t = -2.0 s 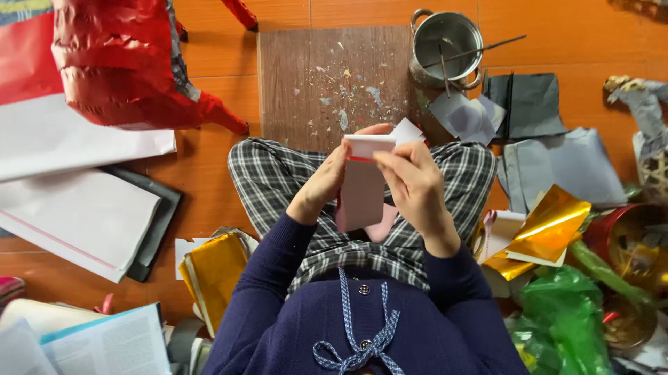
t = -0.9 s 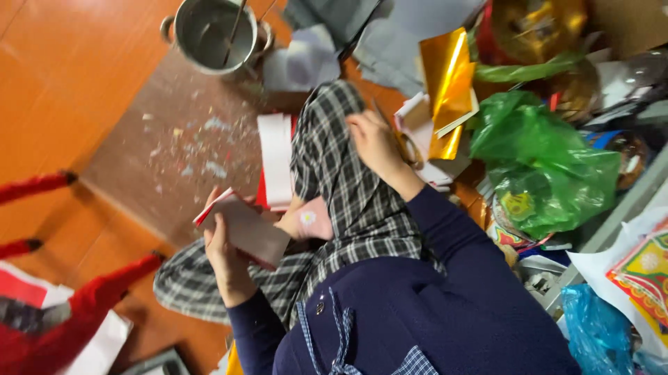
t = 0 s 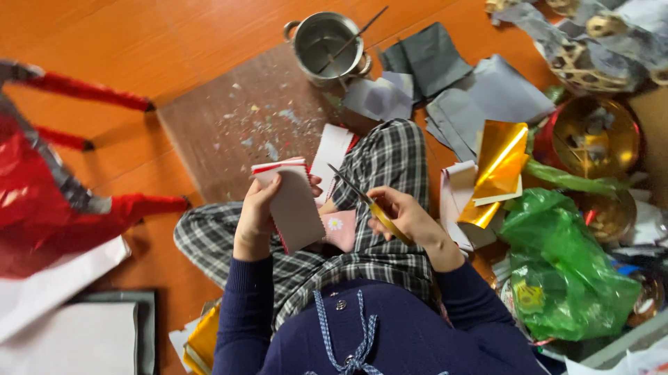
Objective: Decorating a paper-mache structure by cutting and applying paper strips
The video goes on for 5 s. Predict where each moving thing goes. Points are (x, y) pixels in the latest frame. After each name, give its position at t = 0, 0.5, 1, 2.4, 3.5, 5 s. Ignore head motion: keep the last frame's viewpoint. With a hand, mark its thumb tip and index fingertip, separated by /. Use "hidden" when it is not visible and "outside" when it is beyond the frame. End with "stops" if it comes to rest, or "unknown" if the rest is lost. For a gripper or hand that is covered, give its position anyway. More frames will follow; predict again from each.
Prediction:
gold-handled scissors: (374, 208) (358, 230) (354, 233) (354, 208) (294, 257) (334, 226)
folded stack of red-and-white paper strips: (292, 203) (287, 223) (292, 233) (296, 238) (296, 193) (285, 212)
left hand: (292, 170)/(294, 169) (302, 187)/(300, 181) (323, 218)/(323, 232) (324, 215)/(330, 228) (304, 186)/(302, 172) (291, 212)/(297, 216)
right hand: (369, 226)/(367, 199) (387, 253)/(341, 230) (368, 233)/(333, 231) (358, 221)/(341, 204) (308, 242)/(292, 240) (352, 211)/(327, 233)

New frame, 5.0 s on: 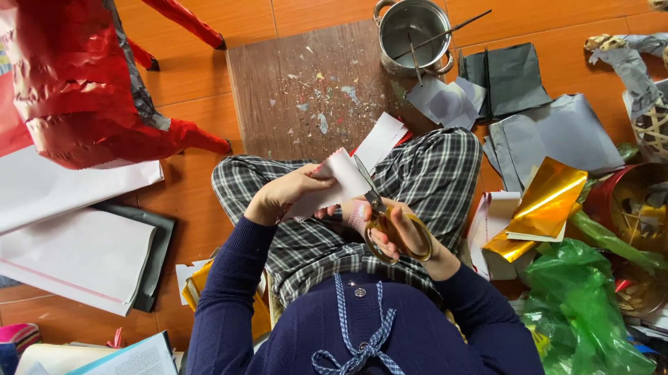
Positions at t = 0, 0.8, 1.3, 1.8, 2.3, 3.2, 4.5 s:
gold-handled scissors: (382, 210) (491, 227) hidden hidden hidden hidden hidden
folded stack of red-and-white paper strips: (332, 182) (338, 166) (376, 159) (493, 110) (473, 109) (480, 122) (480, 122)
red-and-white paper strip: hidden hidden hidden hidden (339, 158) (336, 120) (336, 121)
glue applicator stick: (414, 58) (414, 58) (414, 58) (414, 58) (414, 58) (418, 42) (349, 110)
left hand: (338, 185)/(342, 190) (354, 148)/(347, 148) (380, 137)/(376, 139) (353, 159)/(359, 160) (341, 157)/(347, 156) (336, 135)/(335, 127) (344, 131)/(340, 131)
right hand: (402, 202)/(366, 216) (492, 223)/(486, 225) (399, 164)/(398, 154) (506, 116)/(503, 126) (489, 114)/(488, 125) (419, 82)/(431, 57) (369, 132)/(362, 121)

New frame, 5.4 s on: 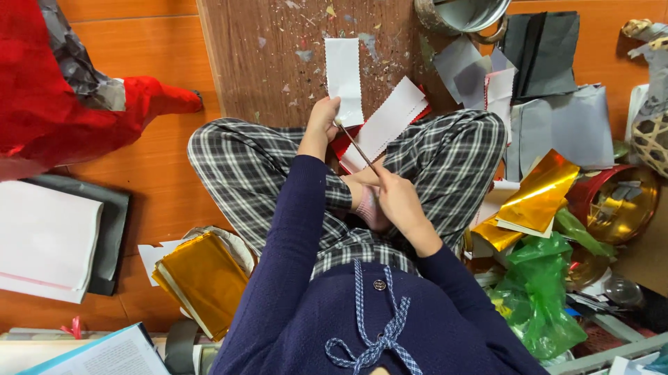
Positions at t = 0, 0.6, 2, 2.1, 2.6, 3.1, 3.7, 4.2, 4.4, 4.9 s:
red-and-white paper strip: (343, 80) (345, 90) (346, 89) (345, 91) (350, 97) (386, 104) (386, 107) (366, 126) (329, 151) (40, 273)
glue applicator stick: (357, 147) (366, 89) (376, 94) (379, 88) (459, 26) stops
red paper-mache horse: (37, 83) (37, 83) (37, 83) (37, 83) (37, 83) (37, 83) (18, 97) (46, 146) outside outside
left hand: (343, 99)/(341, 96) (351, 103)/(343, 103) (350, 103)/(342, 106) (349, 103)/(341, 105) (354, 108)/(354, 110) (246, 75)/(230, 58) (134, 109)/(125, 99) (175, 203)/(169, 194) (265, 202)/(242, 175) outside
right hand: (380, 183)/(370, 164) (386, 135)/(378, 107) (393, 135)/(384, 112) (399, 126)/(389, 108) (443, 63)/(445, 57) (399, 105)/(400, 97) (397, 100)/(399, 99) (375, 120)/(376, 113) (342, 133)/(337, 129) (105, 253)/(74, 233)

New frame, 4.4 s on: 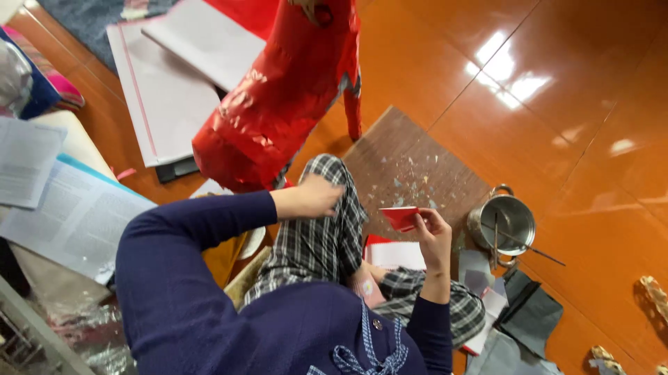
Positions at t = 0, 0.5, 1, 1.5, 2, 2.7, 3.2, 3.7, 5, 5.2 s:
red-and-white paper strip: (400, 218) (320, 120) (298, 32) (311, 26) (309, 25) (307, 27) (307, 32) (301, 31) hidden hidden
left hand: (333, 216)/(339, 192) (293, 109)/(296, 107) outside/(265, 17) outside outside outside outside outside (357, 169)/(364, 179) (374, 232)/(375, 229)
right hand: (415, 214)/(414, 211) (336, 137)/(341, 123) (351, 18)/(342, 21) (356, 22)/(351, 25) (351, 5)/outside (358, 17)/(355, 13) (347, 7)/outside (339, 42)/(339, 12) (383, 236)/(386, 232) (440, 273)/(440, 275)

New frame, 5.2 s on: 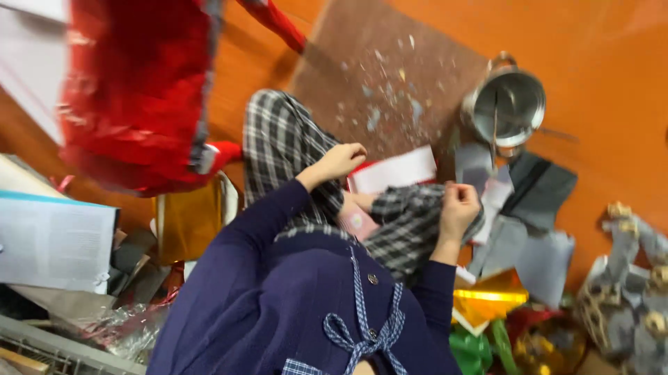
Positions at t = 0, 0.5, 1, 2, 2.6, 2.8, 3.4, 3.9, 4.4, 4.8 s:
folded stack of red-and-white paper strips: (494, 200) (526, 205) (501, 205) (494, 201) stops
glue applicator stick: (495, 125) (495, 125) (495, 125) (523, 144) (404, 144) (391, 134) (369, 182) (402, 140) (414, 145) (399, 149)
left hand: (366, 158)/(367, 154) (378, 179)/(378, 170) (373, 176)/(377, 167) (370, 142)/(369, 139) (375, 139)/(372, 138) (369, 142)/(369, 140) (373, 139)/(373, 139) (373, 143)/(372, 142) (371, 144)/(370, 143) (369, 144)/(367, 144)
right hand: (448, 185)/(448, 187) (506, 215)/(509, 212) (499, 217)/(499, 218) (502, 153)/(503, 147) (413, 174)/(409, 167) (399, 170)/(400, 152) (378, 215)/(375, 206) (400, 177)/(401, 155) (407, 183)/(410, 163) (400, 187)/(401, 164)

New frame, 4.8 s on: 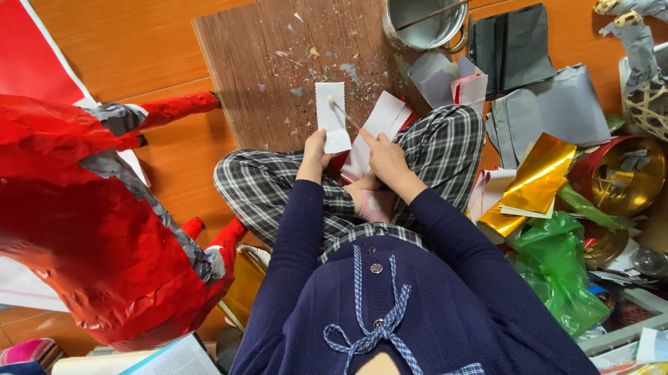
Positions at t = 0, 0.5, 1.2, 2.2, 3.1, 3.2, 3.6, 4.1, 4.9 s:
red-and-white paper strip: (332, 117) (332, 118) (302, 67) (319, 94) (301, 154) (261, 162) (20, 264) outside outside
glue applicator stick: (349, 118) (361, 94) (354, 119) (420, 24) (410, 24) stops
left hand: (325, 128)/(325, 127) (325, 130)/(325, 129) (295, 75)/(297, 64) (305, 97)/(308, 84) (269, 169)/(272, 163) (219, 200)/(215, 197) outside outside outside
right hand: (375, 148)/(361, 128) (382, 136)/(369, 113) (383, 155)/(378, 142) (433, 70)/(433, 53) (317, 159)/(305, 124) (299, 156)/(289, 144) (45, 179)/(33, 182) outside outside

